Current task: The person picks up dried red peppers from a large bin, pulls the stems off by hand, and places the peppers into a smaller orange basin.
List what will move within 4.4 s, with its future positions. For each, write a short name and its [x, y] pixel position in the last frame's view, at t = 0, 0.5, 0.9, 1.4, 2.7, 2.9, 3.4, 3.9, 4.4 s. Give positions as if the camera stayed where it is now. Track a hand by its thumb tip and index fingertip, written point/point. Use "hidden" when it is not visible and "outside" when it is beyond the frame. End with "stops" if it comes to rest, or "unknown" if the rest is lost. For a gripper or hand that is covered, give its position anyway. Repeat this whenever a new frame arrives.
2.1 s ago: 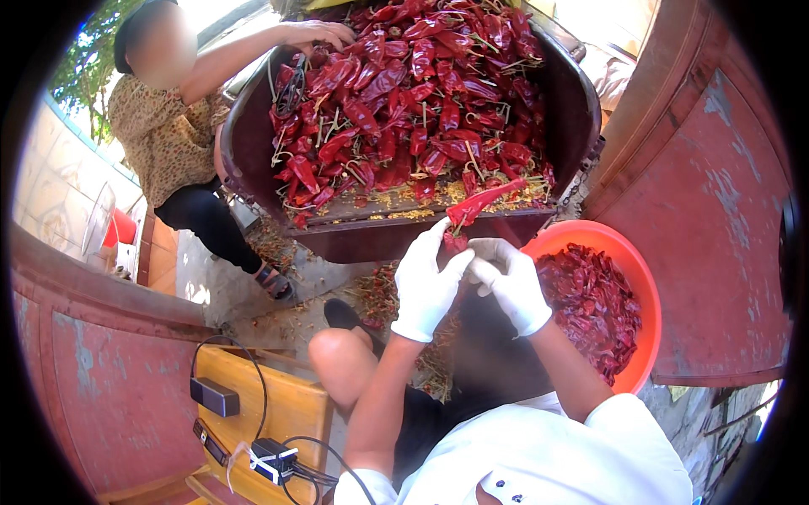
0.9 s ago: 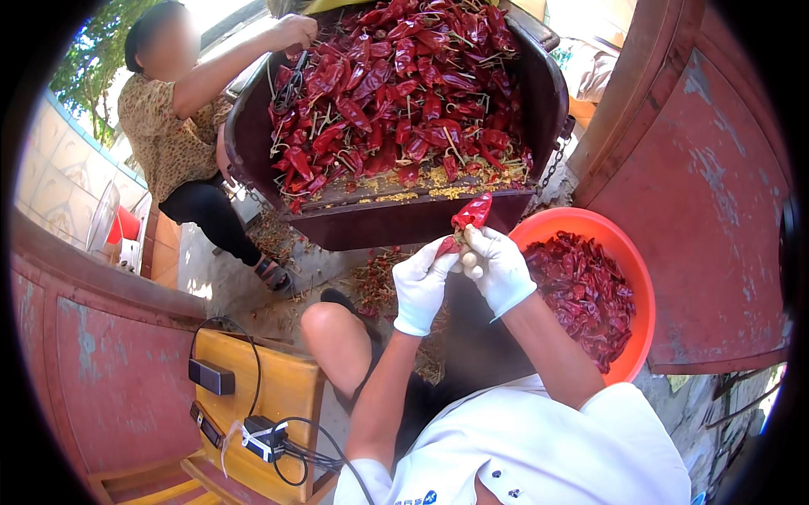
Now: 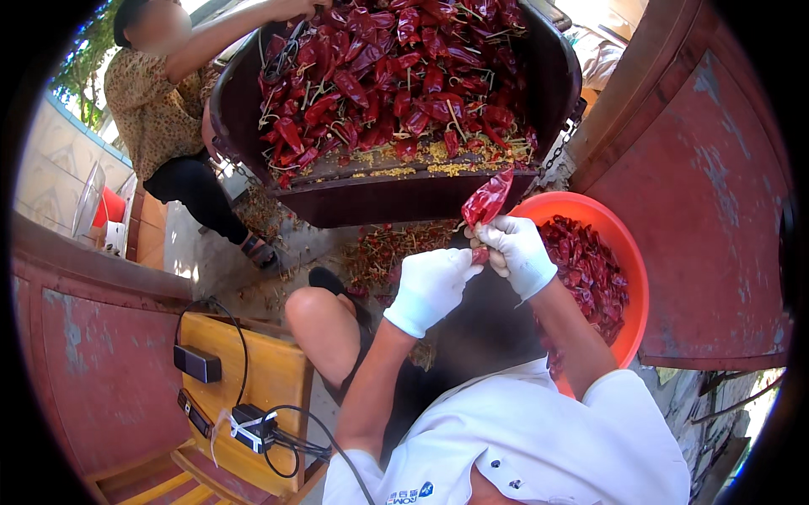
bunch of dried red peppers: [478, 255] [399, 230] [439, 270] [440, 260] [323, 239] [316, 242] [350, 222] [373, 232] [374, 239]
long dried red pepper: [488, 199] [485, 210] [467, 262] [457, 248] hidden hidden hidden hidden hidden
left hand: [474, 270]/[470, 263] [416, 241]/[396, 198] [472, 281]/[473, 246] [456, 263]/[452, 239] [308, 218]/[320, 212] [317, 219]/[324, 209] [371, 208]/[362, 192] [402, 226]/[385, 218] [405, 237]/[389, 215]
right hand: [477, 223]/[469, 231] [492, 236]/[489, 251] [478, 262]/[477, 284] [454, 267]/[472, 261] [371, 153]/[361, 138] [370, 147]/[367, 135] [379, 211]/[378, 205] [401, 222]/[400, 199] [390, 230]/[385, 215]

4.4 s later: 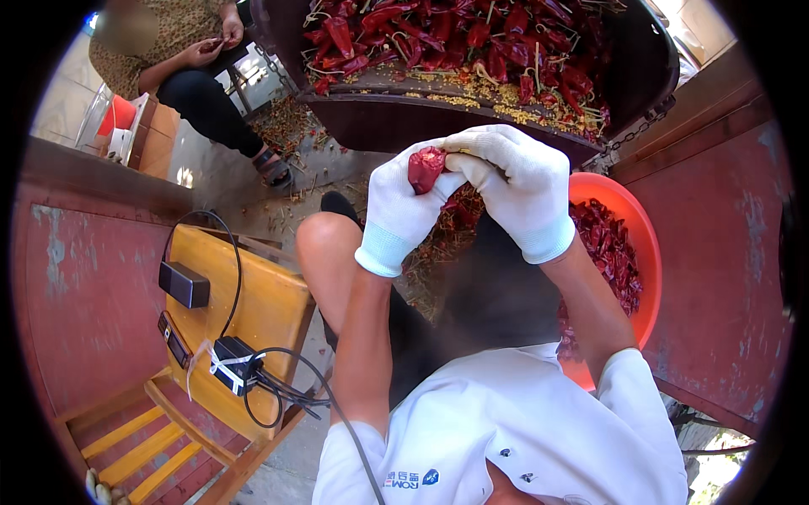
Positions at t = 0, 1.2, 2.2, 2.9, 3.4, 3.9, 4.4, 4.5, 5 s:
bunch of dried red peppers: [426, 168] [324, 185] [421, 168] [438, 189] [449, 192] [364, 168] [341, 181] stops
left hand: [463, 174]/[450, 145] [285, 170]/[302, 148] [457, 176]/[433, 141] [474, 199]/[465, 179] [468, 187]/[456, 171] [379, 140]/[383, 129] [320, 171]/[348, 159] [314, 173]/[342, 158] [319, 165]/[339, 156]
right hand: [456, 161]/[455, 141] [433, 246]/[425, 231] [449, 203]/[445, 172] [477, 198]/[472, 171] [479, 159]/[467, 159] [445, 195]/[446, 188] [463, 232]/[476, 216] [459, 228]/[469, 216] [445, 204]/[446, 209]

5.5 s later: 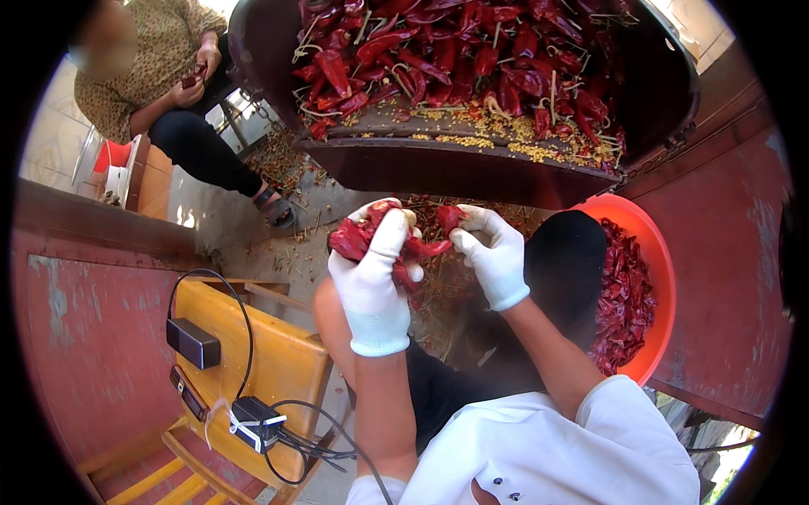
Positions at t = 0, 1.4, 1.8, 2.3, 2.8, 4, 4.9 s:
bunch of dried red peppers: [375, 240] [633, 204] hidden hidden hidden hidden hidden
bunch of dried red peppers: hidden hidden hidden hidden hidden [538, 212] [545, 227]
left hand: [395, 213]/[391, 203] [434, 201]/[464, 190] [340, 220]/[374, 185] [313, 234]/[347, 188] [311, 238]/[343, 196] [506, 236]/[531, 215] [509, 249]/[501, 239]
right hand: [455, 233]/[457, 210] [629, 194]/[643, 175] [571, 253]/[575, 232] [471, 303]/[474, 285] [480, 280]/[483, 267] [531, 213]/[513, 213] [531, 230]/[531, 217]

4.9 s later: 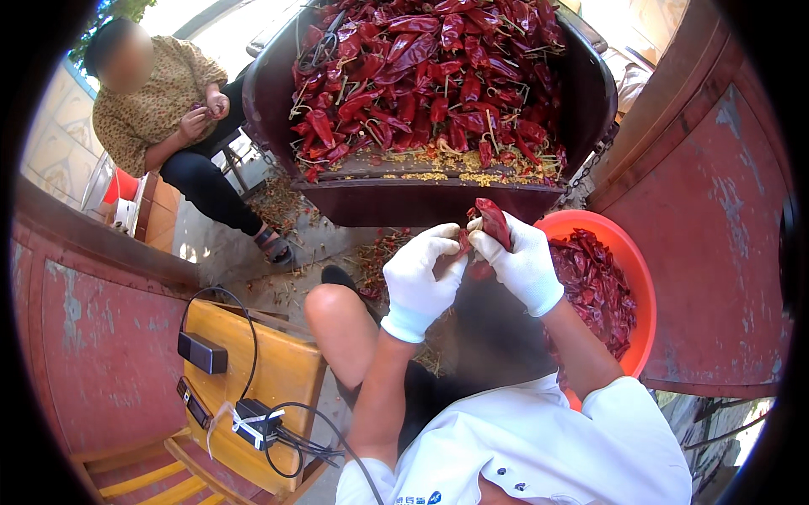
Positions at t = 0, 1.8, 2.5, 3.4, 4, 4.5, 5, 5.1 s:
bunch of dried red peppers: [488, 234] [472, 264] [459, 259] [465, 277] [420, 246] [450, 247] [415, 245] [417, 247]
left hand: [461, 255]/[452, 246] [469, 270]/[486, 242] [459, 263]/[455, 250] [470, 275]/[473, 258] [440, 246]/[442, 232] [471, 259]/[460, 229] [441, 245]/[429, 230] [438, 244]/[427, 231]
right hand: [475, 236]/[476, 227] [476, 264]/[486, 254] [484, 247]/[494, 255] [479, 255]/[486, 266] [540, 193]/[526, 207] [527, 237]/[491, 246] [479, 244]/[477, 213] [467, 249]/[468, 217]

